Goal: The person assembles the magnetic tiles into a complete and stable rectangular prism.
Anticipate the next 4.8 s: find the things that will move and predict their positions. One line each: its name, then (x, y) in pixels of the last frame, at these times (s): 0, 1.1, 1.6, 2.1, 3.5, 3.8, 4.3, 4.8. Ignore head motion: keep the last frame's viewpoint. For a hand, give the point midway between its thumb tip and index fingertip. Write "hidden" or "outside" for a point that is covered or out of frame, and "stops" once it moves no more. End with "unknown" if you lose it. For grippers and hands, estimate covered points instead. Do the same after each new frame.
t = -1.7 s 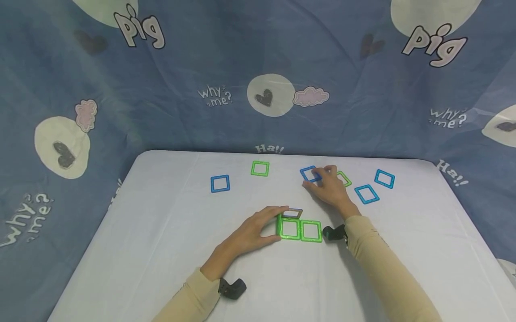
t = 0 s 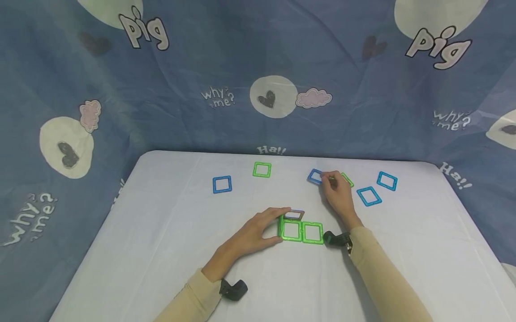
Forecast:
blue square magnetic tile: (318, 178) (316, 185) (324, 195) (323, 196) (318, 201) (317, 202) (317, 204) (314, 206)
right hand: (314, 177) (311, 187) (322, 192) (323, 194) (317, 198) (316, 198) stops

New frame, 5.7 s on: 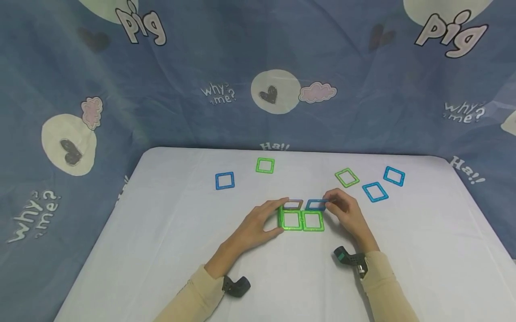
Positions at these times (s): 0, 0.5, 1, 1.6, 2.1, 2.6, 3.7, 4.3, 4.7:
right hand: (316, 201) (314, 203) (313, 204) (312, 204) (312, 203) (312, 203) (350, 186) (364, 183) (367, 184)

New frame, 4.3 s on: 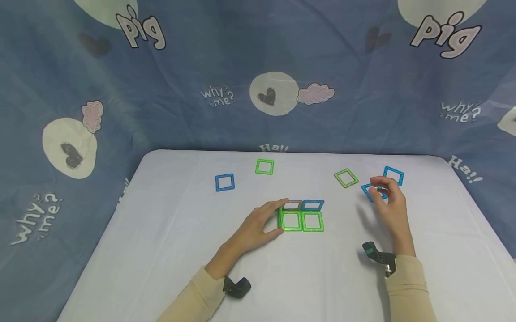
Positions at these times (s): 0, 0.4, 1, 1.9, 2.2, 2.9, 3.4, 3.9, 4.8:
blue square magnetic tile: (374, 192) (374, 192) (374, 192) (373, 193) (373, 194) (373, 188) (372, 196) (373, 202) (362, 207)
right hand: (363, 183) (366, 184) (367, 190) (366, 199) (365, 200) (366, 192) (369, 190) (368, 189) (356, 196)

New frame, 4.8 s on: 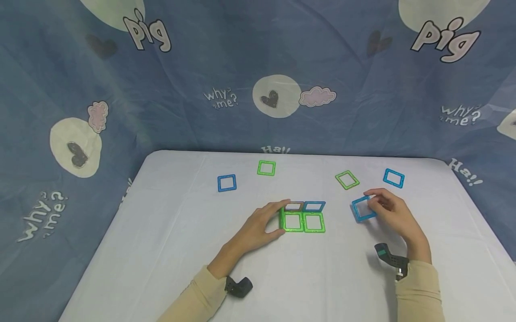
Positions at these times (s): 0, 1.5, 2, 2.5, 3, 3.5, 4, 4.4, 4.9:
blue square magnetic tile: (364, 208) (348, 213) (344, 211) (340, 211) (336, 212) (334, 212) (332, 211) stops
right hand: (357, 197) (340, 203) (335, 201) (330, 201) (326, 201) (323, 201) (321, 201) (319, 201) (316, 201)

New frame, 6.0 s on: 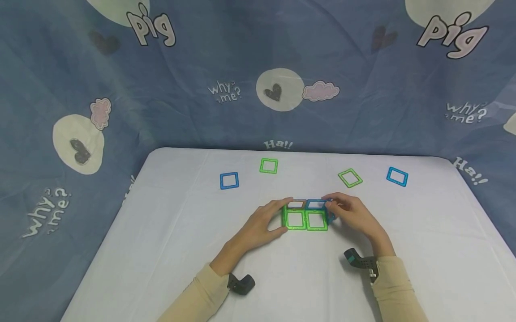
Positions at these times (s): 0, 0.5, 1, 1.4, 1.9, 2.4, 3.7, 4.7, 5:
right hand: (316, 201) (316, 203) (316, 204) (316, 204) (318, 203) (325, 199) (355, 190) (371, 188) (370, 189)

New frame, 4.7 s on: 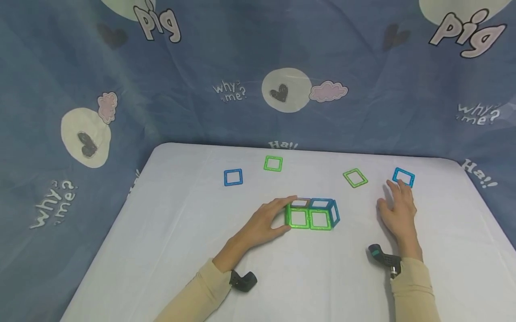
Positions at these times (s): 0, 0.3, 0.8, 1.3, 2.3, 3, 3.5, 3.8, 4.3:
blue square magnetic tile: (404, 177) (404, 177) (404, 177) (402, 177) (399, 191) (403, 190) (398, 187) (394, 182) (383, 180)
right hand: (377, 189) (376, 189) (383, 187) (384, 186) (386, 192) (400, 188) (402, 181) (398, 177) (384, 175)

